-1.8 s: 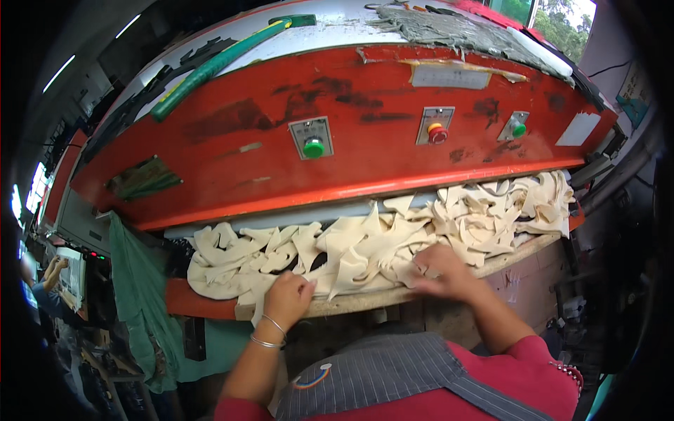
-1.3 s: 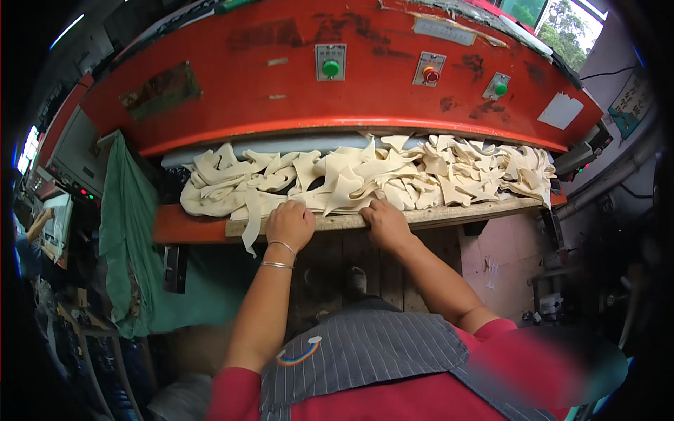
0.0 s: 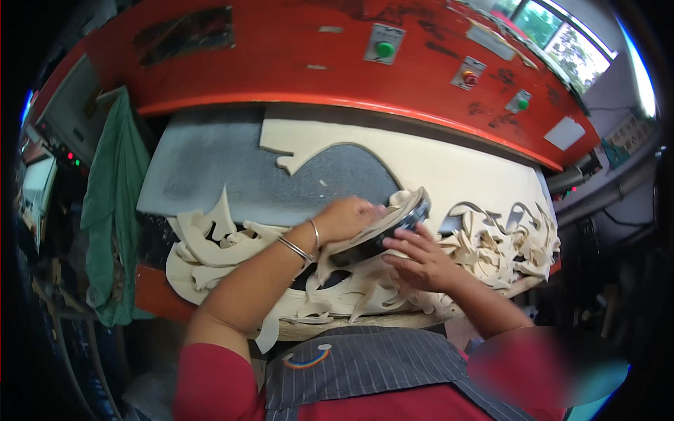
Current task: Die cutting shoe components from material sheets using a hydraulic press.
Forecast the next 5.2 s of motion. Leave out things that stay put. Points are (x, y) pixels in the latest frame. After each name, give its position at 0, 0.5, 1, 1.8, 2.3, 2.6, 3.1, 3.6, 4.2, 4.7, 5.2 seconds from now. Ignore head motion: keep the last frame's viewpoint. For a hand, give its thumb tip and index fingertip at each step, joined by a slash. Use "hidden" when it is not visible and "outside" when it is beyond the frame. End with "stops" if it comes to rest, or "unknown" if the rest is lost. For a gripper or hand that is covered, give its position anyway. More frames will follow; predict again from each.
curved steel cutting die: (381, 234) (403, 227) (436, 251) (336, 271) (350, 278) (343, 278) (490, 232) (439, 178) (430, 174) (433, 179) (425, 184)
sliding press table with grey cutting board: (348, 210) (348, 210) (348, 210) (348, 210) (348, 210) (348, 210) (348, 210) (348, 210) (348, 210) (348, 210) (426, 223)
curved cream cut piece stack: (381, 221) (405, 219) (433, 261) hidden hidden (329, 300) (220, 254) (228, 256) stops
cream offcut strip: (402, 200) (396, 205) (364, 193) stops
left hand: (382, 211)/(370, 218) (402, 252)/(390, 231) (332, 201)/(312, 191) (365, 329)/(365, 289) (365, 344)/(367, 303) (365, 339)/(361, 308) (172, 234)/(206, 245) (192, 231)/(159, 222) (396, 198)/(393, 189) (400, 200)/(396, 194) (396, 202)/(389, 192)
right hand: (399, 269)/(387, 258) (409, 234)/(410, 229) (432, 275)/(443, 253) (378, 332)/(334, 255) (362, 330)/(360, 254) (341, 326)/(345, 260) (468, 269)/(475, 220) (448, 191)/(440, 154) (440, 202)/(452, 173) (442, 206)/(453, 192) (443, 213)/(451, 187)

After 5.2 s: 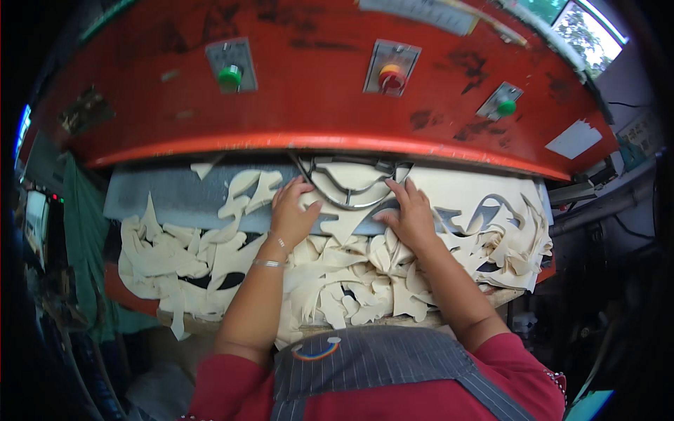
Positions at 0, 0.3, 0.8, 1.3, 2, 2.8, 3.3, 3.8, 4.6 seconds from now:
curved steel cutting die: (351, 181) (354, 192) hidden hidden (356, 181) (383, 235) (440, 247) (436, 263) (393, 169)
sliding press table with grey cutting board: (332, 232) (339, 247) (345, 277) (343, 264) (330, 252) stops
curved cream cut piece stack: hidden hidden hidden hidden (336, 204) (368, 297) (275, 262) (151, 273) (151, 273)
left hand: (316, 203)/(309, 191) (226, 128)/(230, 134) (361, 357)/(357, 327) (354, 333)/(351, 312) (305, 240)/(298, 233) (398, 299)/(393, 278) (233, 250)/(258, 271) (122, 234)/(111, 231) (340, 196)/(336, 186)
right hand: (381, 216)/(392, 183) (524, 115)/(548, 110) (376, 351)/(378, 318) (381, 332)/(384, 311) (348, 223)/(346, 174) (373, 312)/(375, 248) (455, 223)/(444, 214) (465, 263)/(466, 243) (416, 192)/(420, 186)

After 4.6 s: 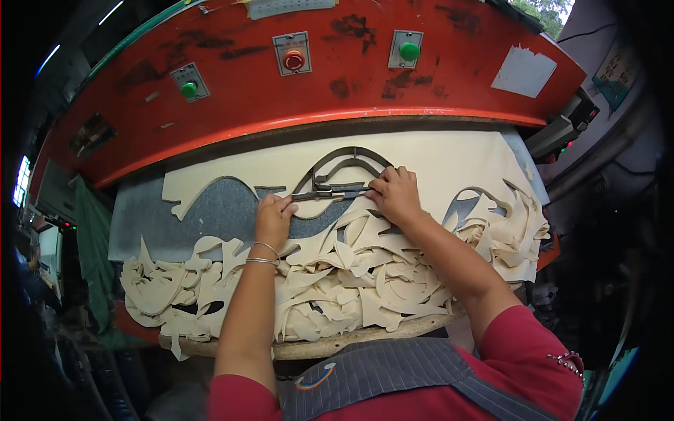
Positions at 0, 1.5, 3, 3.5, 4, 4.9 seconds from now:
curved steel cutting die: (342, 177) (339, 199) (361, 257) (341, 279) (403, 347) (366, 378)
sliding press table with grey cutting board: (326, 232) (326, 251) (339, 258) (344, 239) stops
curved cream cut piece stack: hidden hidden hidden hidden (391, 344) (381, 365)
left hand: (295, 211)/(290, 200) (274, 217)/(267, 212) (351, 371)/(344, 360) (284, 279)/(294, 259) (401, 339)/(401, 336) (374, 405)/(379, 387)
right hand: (372, 195)/(375, 187) (404, 207)/(415, 180) (381, 356)/(378, 342) (353, 293)/(329, 254) (408, 360)/(406, 359) (378, 396)/(385, 353)

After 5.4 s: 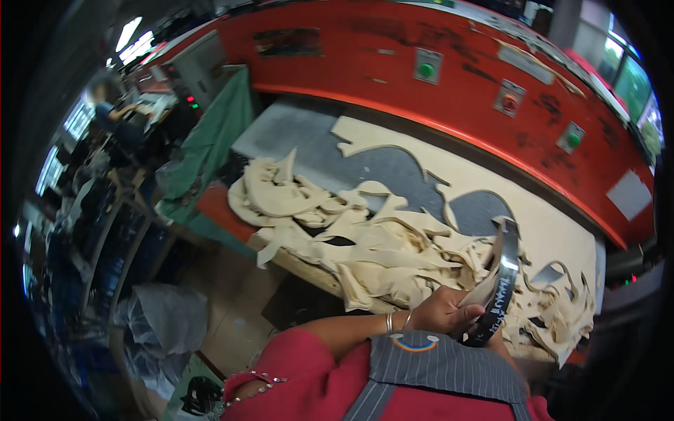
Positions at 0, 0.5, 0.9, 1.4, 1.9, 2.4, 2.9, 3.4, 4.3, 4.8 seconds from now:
curved steel cutting die: (498, 282) (547, 305) (544, 276) (568, 281) (530, 218) (531, 220) stops
sliding press table with grey cutting board: (411, 221) (411, 221) (411, 221) (411, 221) (411, 221) (411, 221) (411, 221) (411, 221) (441, 289) (431, 271)
curved cream cut piece stack: (482, 286) (274, 173) (271, 187) stops
left hand: (472, 306)/(465, 316) (282, 174)/(272, 172) (480, 279)/(486, 267) (519, 293)/(519, 290) (518, 237)/(511, 229) (511, 239)/(510, 230) (514, 241)/(512, 232) (421, 140)/(421, 145) (512, 312)/(504, 305) (498, 310)/(484, 309)
right hand: (465, 318)/(474, 296) (540, 314)/(541, 291) (535, 301)/(519, 258) (543, 310)/(551, 274) (535, 232)/(534, 203) (534, 246)/(544, 235) (533, 249)/(544, 237) (553, 279)/(564, 264) (521, 336)/(529, 316) (515, 331)/(514, 318)

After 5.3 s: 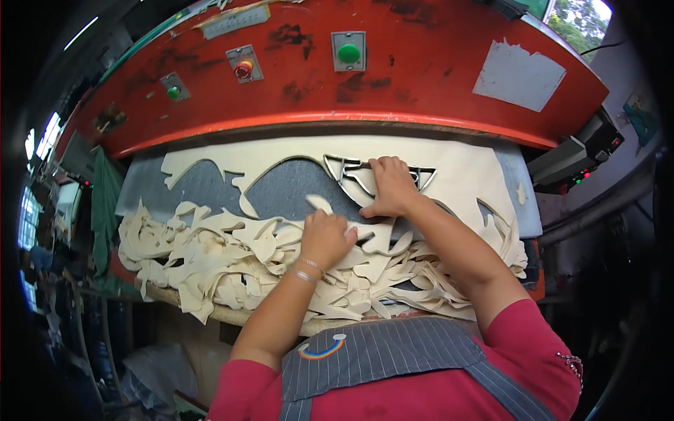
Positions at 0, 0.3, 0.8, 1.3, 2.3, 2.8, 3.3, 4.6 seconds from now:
curved steel cutting die: (377, 181) (389, 233) (368, 291) (389, 276) (418, 187) (449, 169) (458, 174) (460, 173)
curved cream cut piece stack: (360, 192) (406, 241) (356, 300) (245, 285) (143, 227) stops
left hand: (353, 231)/(340, 230) (372, 285)/(360, 251) (378, 344)/(381, 301) (211, 270)/(232, 272) (260, 169)/(266, 167) (405, 193)/(397, 183) (404, 190)/(398, 189) (408, 191)/(404, 186)
right hand: (367, 212)/(375, 163) (394, 288)/(413, 208) (358, 314)/(370, 261) (399, 258)/(389, 244) (431, 218)/(438, 206) (462, 194)/(470, 167) (483, 201)/(490, 184) (488, 204)/(494, 187)

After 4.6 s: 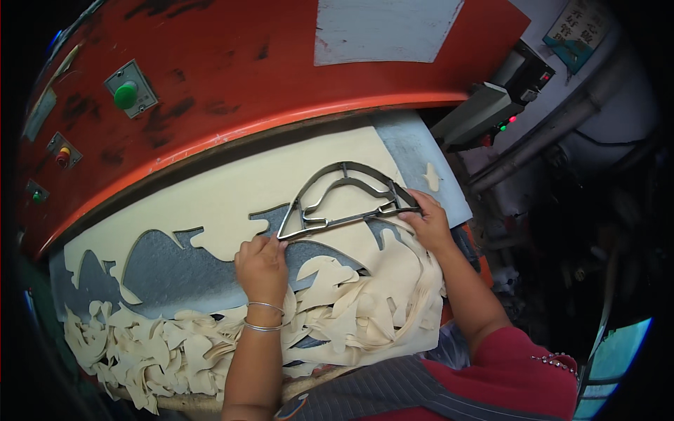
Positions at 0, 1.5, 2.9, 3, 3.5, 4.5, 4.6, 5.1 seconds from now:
curved steel cutting die: (345, 200) (270, 209) (263, 219) (263, 219) (269, 222) (273, 215) (272, 213) (259, 232)
sliding press table with grey cutting board: (263, 263) (263, 263) (237, 279) (238, 278) (249, 279) stops
left hand: (282, 244)/(276, 238) (213, 253)/(209, 250) (218, 243)/(215, 239) (218, 242)/(215, 238) (215, 245)/(212, 237) (210, 247)/(208, 240) (212, 247)/(210, 239) (77, 262)/(73, 247)
right hand: (400, 217)/(405, 192) (331, 219)/(337, 192) (339, 218)/(348, 190) (339, 217)/(348, 190) (342, 230)/(356, 203) (331, 227)/(346, 203) (331, 226)/(347, 203) (307, 237)/(328, 188)

